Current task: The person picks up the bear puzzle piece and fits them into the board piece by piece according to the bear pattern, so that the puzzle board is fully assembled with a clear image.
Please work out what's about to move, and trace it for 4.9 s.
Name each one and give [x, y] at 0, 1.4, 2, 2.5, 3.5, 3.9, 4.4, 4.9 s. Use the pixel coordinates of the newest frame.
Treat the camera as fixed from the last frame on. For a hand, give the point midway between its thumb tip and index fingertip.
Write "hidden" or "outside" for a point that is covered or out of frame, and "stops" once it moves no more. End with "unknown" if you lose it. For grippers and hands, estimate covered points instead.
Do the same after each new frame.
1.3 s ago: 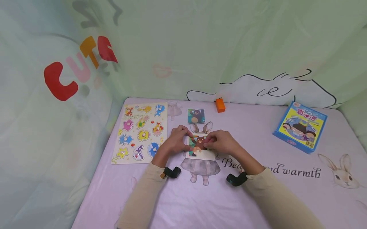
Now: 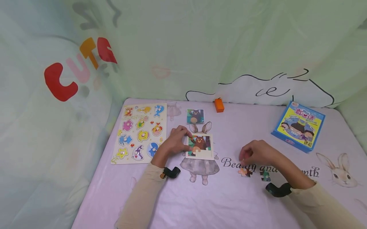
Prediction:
orange and brown bear puzzle piece: [245, 172] [244, 161] [235, 160] [224, 157] [205, 152] [200, 152] stops
right hand: [248, 163] [253, 162] [245, 157] [234, 154] [217, 150] [211, 150] [210, 150] [212, 147]

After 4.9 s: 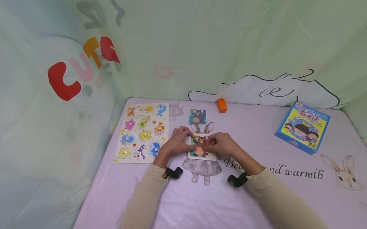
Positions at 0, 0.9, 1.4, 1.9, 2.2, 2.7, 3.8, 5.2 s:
teal corner puzzle piece: [269, 177] [269, 177] [269, 177] [269, 177] [269, 177] [269, 177] [269, 177] [257, 159]
right hand: [215, 148] [214, 149] [215, 150] [216, 149] [221, 151] [243, 156] [271, 169] [264, 157]

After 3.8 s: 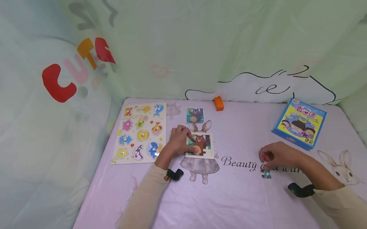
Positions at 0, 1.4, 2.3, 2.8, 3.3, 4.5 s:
teal corner puzzle piece: [266, 174] [254, 156] [233, 153] [220, 153] [210, 151] [207, 151]
right hand: [268, 165] [261, 154] [241, 150] [228, 149] [219, 147] [217, 148]

